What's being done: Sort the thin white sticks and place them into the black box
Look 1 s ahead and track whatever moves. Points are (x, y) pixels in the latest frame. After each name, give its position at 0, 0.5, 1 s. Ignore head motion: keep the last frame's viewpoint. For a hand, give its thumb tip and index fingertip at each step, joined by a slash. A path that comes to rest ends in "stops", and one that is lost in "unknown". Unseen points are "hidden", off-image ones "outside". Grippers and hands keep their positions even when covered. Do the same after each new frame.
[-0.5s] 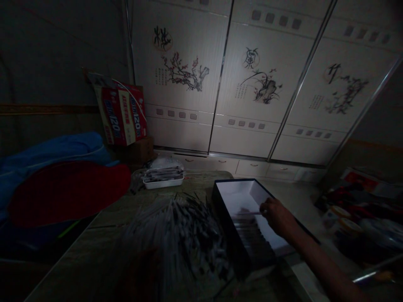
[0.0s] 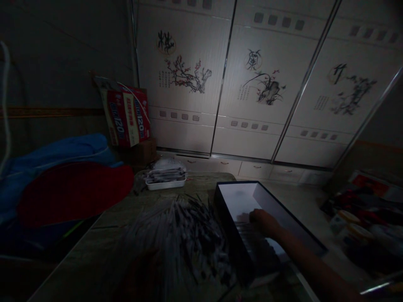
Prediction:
right hand: (248, 223)/(251, 221) (248, 209)/(243, 205) (199, 277)/(195, 267)

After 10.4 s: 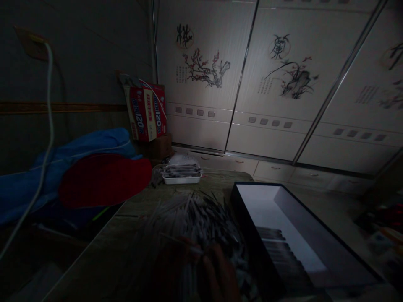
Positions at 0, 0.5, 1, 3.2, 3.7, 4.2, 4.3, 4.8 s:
thin white stick with dark tip: (183, 243) (183, 243) (185, 244) (258, 217) (263, 222) stops
right hand: (206, 260)/(201, 257) (205, 261)/(199, 258) (209, 263)/(203, 260) (255, 226)/(255, 223) (266, 208)/(257, 204) (220, 261)/(214, 261) (217, 255)/(212, 258) (221, 248)/(217, 254)

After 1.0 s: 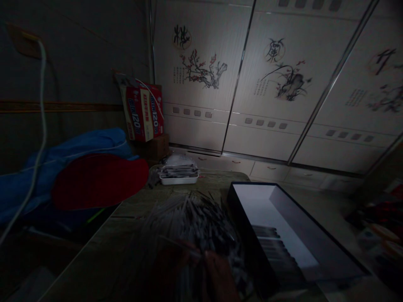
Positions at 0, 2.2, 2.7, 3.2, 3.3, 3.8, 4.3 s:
thin white stick with dark tip: (183, 244) (255, 216) (258, 221) stops
right hand: (207, 262)/(200, 259) (252, 225)/(251, 222) (262, 207)/(253, 203) (217, 260)/(211, 260) (214, 254)/(209, 257) (218, 247)/(215, 254) (233, 252)/(230, 244)

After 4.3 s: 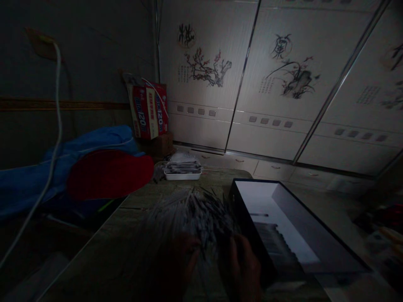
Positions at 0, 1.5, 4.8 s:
left hand: (194, 250)/(199, 247) (190, 220)/(192, 208) (182, 219)/(179, 217)
right hand: (233, 242)/(231, 236) (230, 242)/(224, 237) (219, 249)/(210, 243)

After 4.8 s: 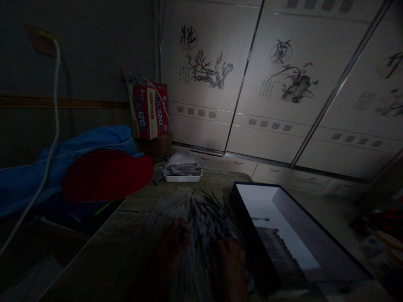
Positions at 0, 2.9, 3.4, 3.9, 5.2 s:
thin white stick with dark tip: hidden (193, 232) (193, 232) (194, 233) (209, 233)
left hand: (183, 223)/(180, 221) (195, 225)/(197, 221) (194, 223)/(196, 220) (195, 226)/(197, 221) (198, 236)/(198, 231)
right hand: (221, 254)/(211, 248) (214, 250)/(209, 245) (215, 248)/(206, 251) (216, 252)/(208, 251) (224, 242)/(216, 234)

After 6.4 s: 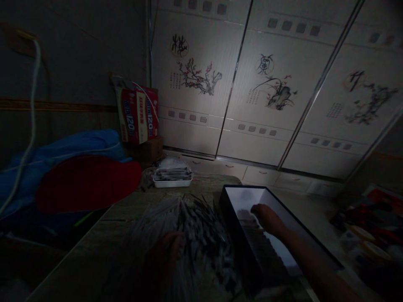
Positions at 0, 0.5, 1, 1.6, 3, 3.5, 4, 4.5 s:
thin translucent white stick sleeve: hidden hidden hidden hidden (170, 236) (187, 245) hidden hidden
left hand: (178, 237)/(181, 236) (170, 232)/(173, 231) (175, 233)/(178, 234) (183, 237)/(183, 247) (172, 225)/(171, 236) (198, 251)/(198, 254) (165, 234)/(166, 227) (173, 232)/(173, 230)
right hand: (251, 210)/(251, 211) (202, 290)/(192, 275) (196, 282)/(194, 274) (199, 257)/(196, 264) unknown

